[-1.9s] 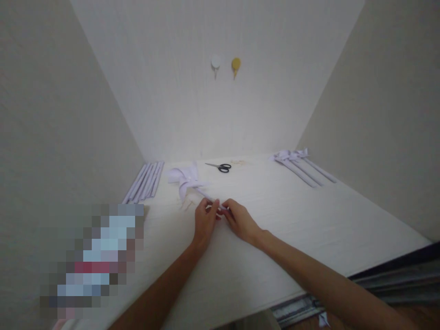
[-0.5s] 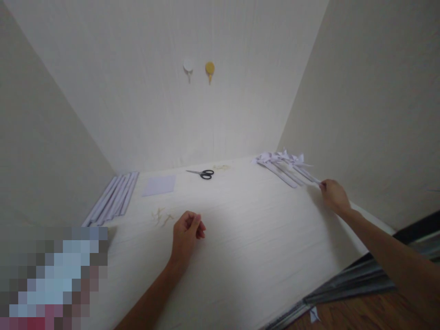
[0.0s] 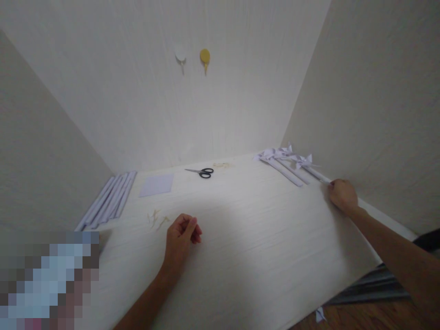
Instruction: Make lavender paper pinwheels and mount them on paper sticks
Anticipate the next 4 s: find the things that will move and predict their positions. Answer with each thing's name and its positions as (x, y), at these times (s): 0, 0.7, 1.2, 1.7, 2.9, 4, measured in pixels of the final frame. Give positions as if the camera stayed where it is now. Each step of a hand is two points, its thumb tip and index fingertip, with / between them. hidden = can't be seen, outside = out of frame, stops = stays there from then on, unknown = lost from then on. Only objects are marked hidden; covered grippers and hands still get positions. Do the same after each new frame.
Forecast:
left hand: (198, 217)/(196, 227) (199, 219)/(197, 228) (199, 220)/(197, 229) (201, 221)/(196, 230) (171, 185)/(167, 181) (171, 187)/(157, 181)
right hand: (329, 185)/(330, 186) (329, 183)/(330, 183) (327, 182)/(329, 182) (323, 181)/(323, 180) (251, 248)/(243, 238) (253, 260)/(241, 251)

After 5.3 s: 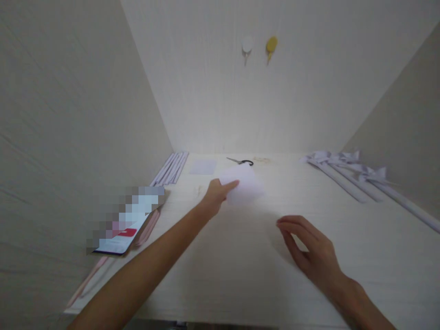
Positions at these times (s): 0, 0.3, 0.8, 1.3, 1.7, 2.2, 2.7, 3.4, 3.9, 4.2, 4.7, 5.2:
lavender paper square: (241, 183) (239, 216) (240, 217) (248, 221) (247, 226) (254, 209) (251, 212) (242, 220) (236, 224) (239, 229) (249, 240) (251, 247)
left hand: (239, 180)/(236, 178) (241, 211)/(240, 208) (237, 212)/(237, 215) (245, 220)/(241, 235) (248, 226)/(240, 240) (235, 206)/(242, 209) (242, 214)/(246, 215) (237, 214)/(242, 221) (234, 206)/(244, 213) (238, 209)/(248, 219) (253, 222)/(260, 236) (256, 227)/(262, 247)
right hand: (285, 232)/(275, 227) (269, 217)/(258, 212) (259, 236)/(253, 237) (253, 225)/(256, 231) (250, 223)/(255, 230) (260, 211)/(263, 216) (257, 215)/(263, 223) (246, 226)/(254, 230) (243, 236)/(256, 237) (247, 231)/(257, 236) (251, 220)/(249, 220) (252, 223)/(251, 223)

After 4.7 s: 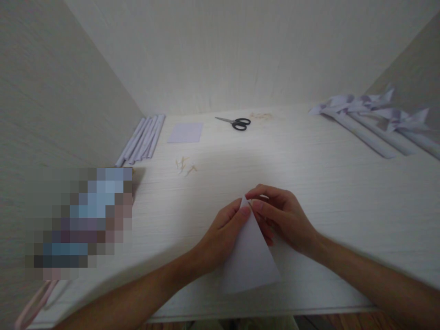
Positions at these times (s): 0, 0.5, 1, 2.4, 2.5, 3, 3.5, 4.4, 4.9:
lavender paper square: (250, 254) (254, 264) (253, 265) (242, 189) (242, 190) (233, 195) (231, 193) (234, 203) (235, 206)
left hand: (253, 204)/(264, 221) (258, 211)/(268, 235) (259, 214)/(269, 239) (226, 182)/(219, 177) (228, 186)/(222, 180) (205, 173)/(216, 168) (203, 174)/(211, 169) (207, 190)/(210, 186) (208, 191)/(208, 195)
right hand: (251, 203)/(248, 200) (252, 207)/(251, 206) (252, 209)/(252, 210) (275, 174)/(278, 178) (273, 176)/(275, 176) (261, 195)/(260, 185) (261, 195)/(260, 188) (261, 201)/(258, 194) (261, 203)/(258, 196)

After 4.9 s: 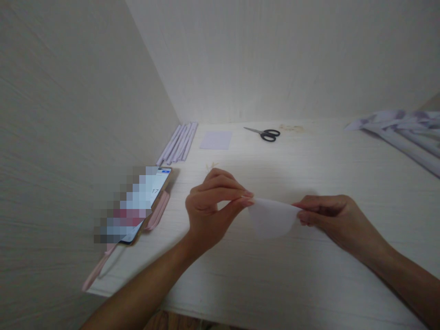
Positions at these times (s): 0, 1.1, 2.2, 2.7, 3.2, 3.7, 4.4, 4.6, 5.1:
lavender paper square: (272, 215) (284, 206) (279, 200) (278, 199) (283, 196) (284, 183) (282, 184) (280, 183) (278, 184)
left hand: (255, 198)/(258, 201) (249, 185)/(261, 181) (246, 178)/(257, 182) (245, 177)/(255, 182) (249, 172)/(260, 177) (254, 164)/(262, 168) (267, 166)/(271, 166) (259, 163)/(269, 163) (252, 162)/(265, 164)
right hand: (295, 217)/(292, 209) (307, 198)/(308, 189) (313, 185)/(316, 196) (315, 186)/(321, 197) (318, 181)/(324, 190) (308, 170)/(304, 172) (304, 168)/(298, 168) (306, 167)/(296, 169) (311, 165)/(295, 170)

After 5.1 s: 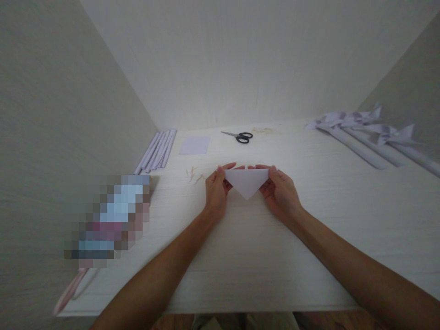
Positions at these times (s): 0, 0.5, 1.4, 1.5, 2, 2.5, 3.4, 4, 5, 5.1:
lavender paper square: (247, 182) (247, 181) (265, 188) (262, 193) (264, 199) (270, 194) (264, 200) (259, 214) (269, 196) (268, 197)
left hand: (223, 164)/(236, 165) (222, 165)/(236, 169) (246, 178)/(248, 183) (252, 184)/(253, 193) (261, 187)/(257, 200) (248, 179)/(248, 194) (257, 193)/(252, 204) (258, 187)/(253, 201) (260, 187)/(254, 201) (261, 190)/(252, 203)
right hand: (271, 162)/(260, 168) (270, 162)/(261, 169) (282, 160)/(279, 176) (275, 164)/(276, 181) (265, 170)/(269, 184) (278, 163)/(284, 180) (288, 155)/(291, 166) (257, 177)/(272, 192) (269, 165)/(281, 179) (268, 166)/(277, 180)

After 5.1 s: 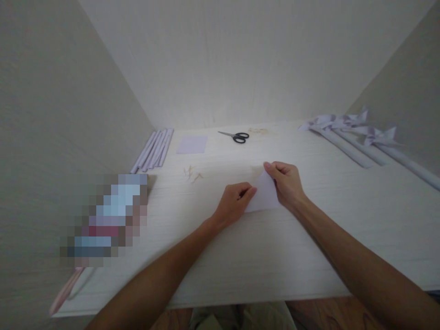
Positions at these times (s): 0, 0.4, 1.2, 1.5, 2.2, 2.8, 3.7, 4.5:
lavender paper square: (263, 194) (261, 193) (255, 209) (263, 195) (261, 168) (251, 175) (261, 177) (251, 182)
left hand: (257, 188)/(249, 200) (254, 186)/(249, 199) (254, 186)/(248, 199) (254, 191)/(248, 204) (235, 170)/(249, 189) (250, 180)/(246, 182) (259, 187)/(255, 176) (243, 177)/(248, 180)
right hand: (263, 165)/(272, 178) (260, 168)/(269, 177) (252, 175)/(262, 186) (269, 163)/(274, 175) (289, 152)/(286, 157) (264, 166)/(266, 155) (268, 163)/(264, 156) (262, 180)/(256, 160)

